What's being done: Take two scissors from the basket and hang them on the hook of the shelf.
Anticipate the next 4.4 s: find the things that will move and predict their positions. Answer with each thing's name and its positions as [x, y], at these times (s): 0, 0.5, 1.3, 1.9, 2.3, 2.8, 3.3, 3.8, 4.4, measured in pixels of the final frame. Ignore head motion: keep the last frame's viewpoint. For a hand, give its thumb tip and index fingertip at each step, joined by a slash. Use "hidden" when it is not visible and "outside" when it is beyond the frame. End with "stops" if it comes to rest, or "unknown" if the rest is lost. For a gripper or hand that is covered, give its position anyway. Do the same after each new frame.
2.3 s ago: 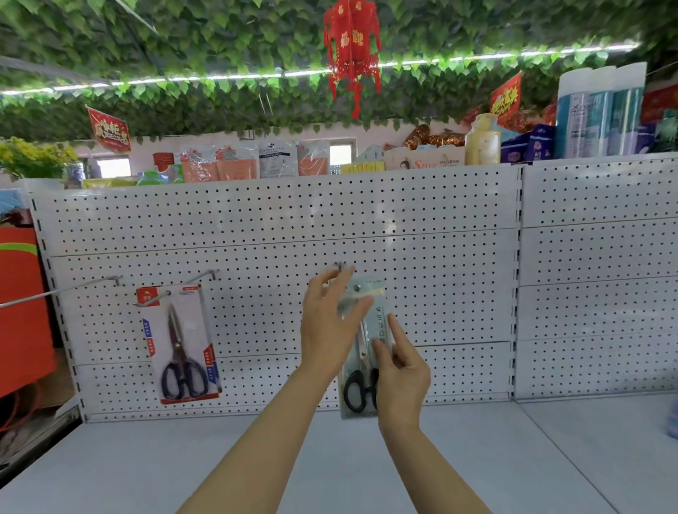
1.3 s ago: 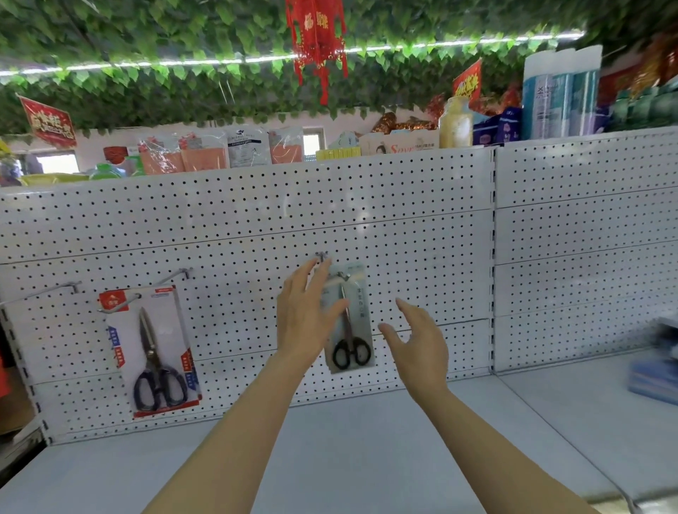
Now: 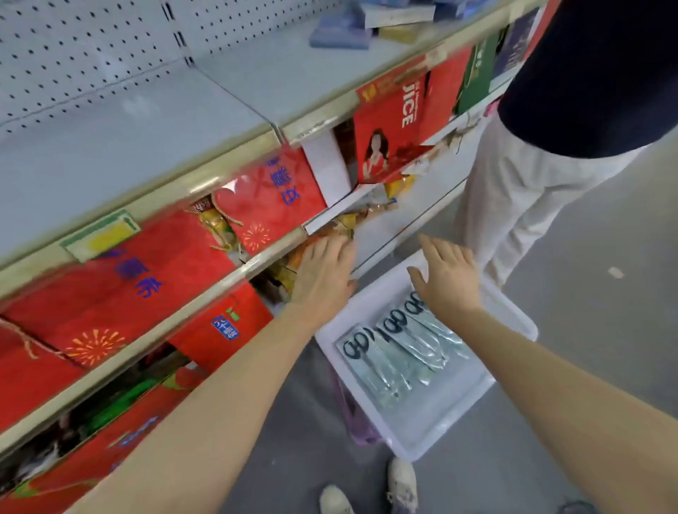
black scissors in pale green pack: [371, 366] [371, 366] [381, 317] [367, 310] [306, 278] [56, 180] outside outside outside
black scissors in pale green pack: [413, 338] [413, 338] [413, 338] [422, 348] [382, 311] [226, 187] outside outside outside
left hand: [352, 284]/[350, 246] [370, 354]/[382, 345] [378, 323]/[370, 314] [371, 310]/[369, 294] [313, 273]/[275, 235] [76, 175]/outside unknown
right hand: [414, 269]/[426, 240] [439, 347]/[445, 328] [403, 370]/[419, 356] [451, 351]/[456, 352] [403, 287]/[418, 264] [228, 134]/[229, 59] outside unknown

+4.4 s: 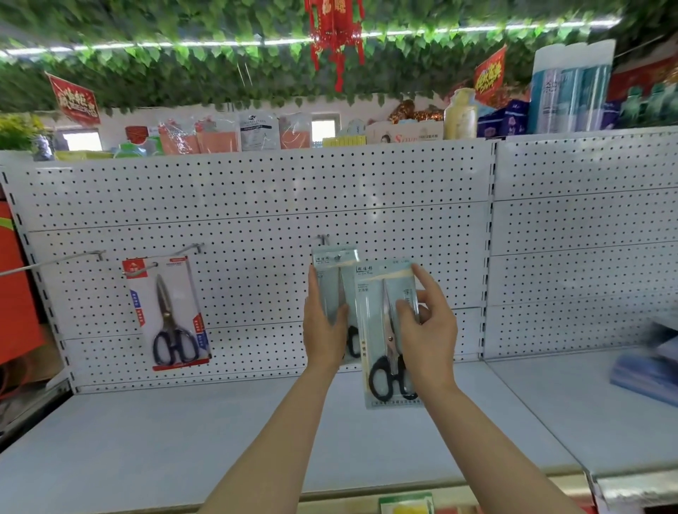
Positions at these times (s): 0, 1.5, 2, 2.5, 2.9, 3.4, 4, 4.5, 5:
black scissors in pale green pack: [388, 332] [339, 297] stops
left hand: [349, 299]/[311, 264] [339, 288]/[320, 248] [420, 371]/[403, 318] outside outside outside outside outside outside
right hand: [404, 301]/[413, 263] [369, 289]/[380, 260] [495, 385]/[509, 341] outside outside outside outside outside outside

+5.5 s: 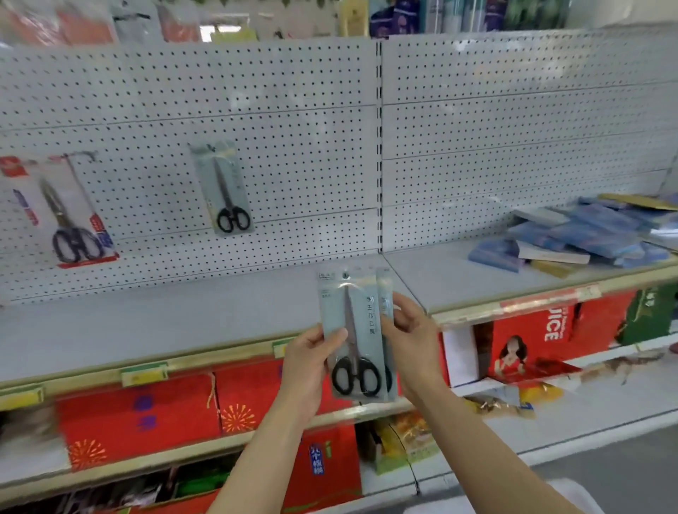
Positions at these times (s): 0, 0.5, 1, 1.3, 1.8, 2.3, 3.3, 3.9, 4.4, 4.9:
black scissors in pale green pack: [352, 336] [233, 253] [211, 193] [221, 191] [213, 192] [212, 190] hidden hidden hidden hidden
black scissors in pale green pack: [387, 337] [287, 258] [277, 214] [276, 206] [259, 204] [248, 204] [228, 198] [226, 191] stops
left hand: [348, 335]/[350, 329] [239, 246]/[208, 206] [208, 191]/[182, 160] [217, 186]/[192, 160] [215, 192]/[188, 164] [215, 192]/[193, 163] [228, 174]/[213, 143] [212, 177]/[191, 139] [266, 248]/[256, 209] [443, 441]/[449, 408]
right hand: [371, 312]/[372, 293] [277, 233]/[293, 192] [282, 189]/[297, 153] [279, 181]/[291, 146] [262, 181]/[271, 146] [250, 182]/[257, 147] [231, 176]/[244, 152] [236, 180]/[246, 153] [298, 243]/[308, 213] [506, 445]/[513, 422]

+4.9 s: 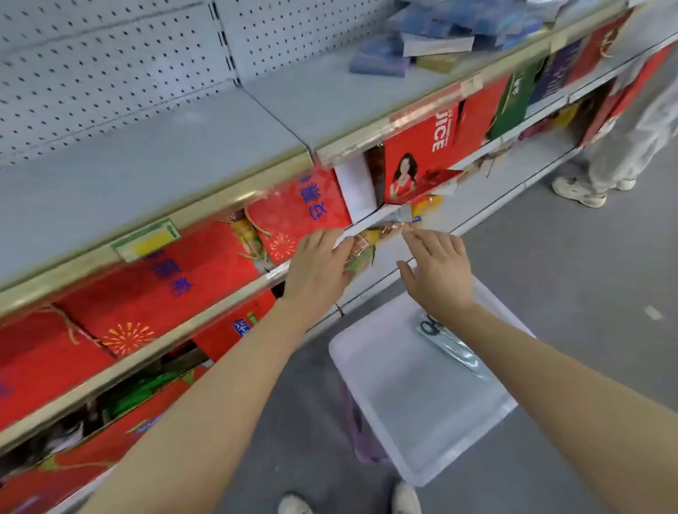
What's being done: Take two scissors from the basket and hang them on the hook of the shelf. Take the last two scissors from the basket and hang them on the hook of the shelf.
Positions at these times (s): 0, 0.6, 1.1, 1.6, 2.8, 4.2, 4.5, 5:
black scissors in pale green pack: [453, 346] [453, 346] [432, 345] [413, 365] [75, 164] outside outside hidden
black scissors in pale green pack: hidden hidden [452, 355] [434, 359] [170, 142] outside outside outside
left hand: [346, 279]/[346, 245] [445, 330]/[452, 325] [428, 359]/[421, 330] [418, 368]/[403, 354] [95, 152]/outside outside outside outside
right hand: [404, 260]/[408, 236] [480, 388]/[483, 367] [462, 377]/[462, 373] [436, 359]/[435, 362] [182, 132]/[181, 69] outside outside outside

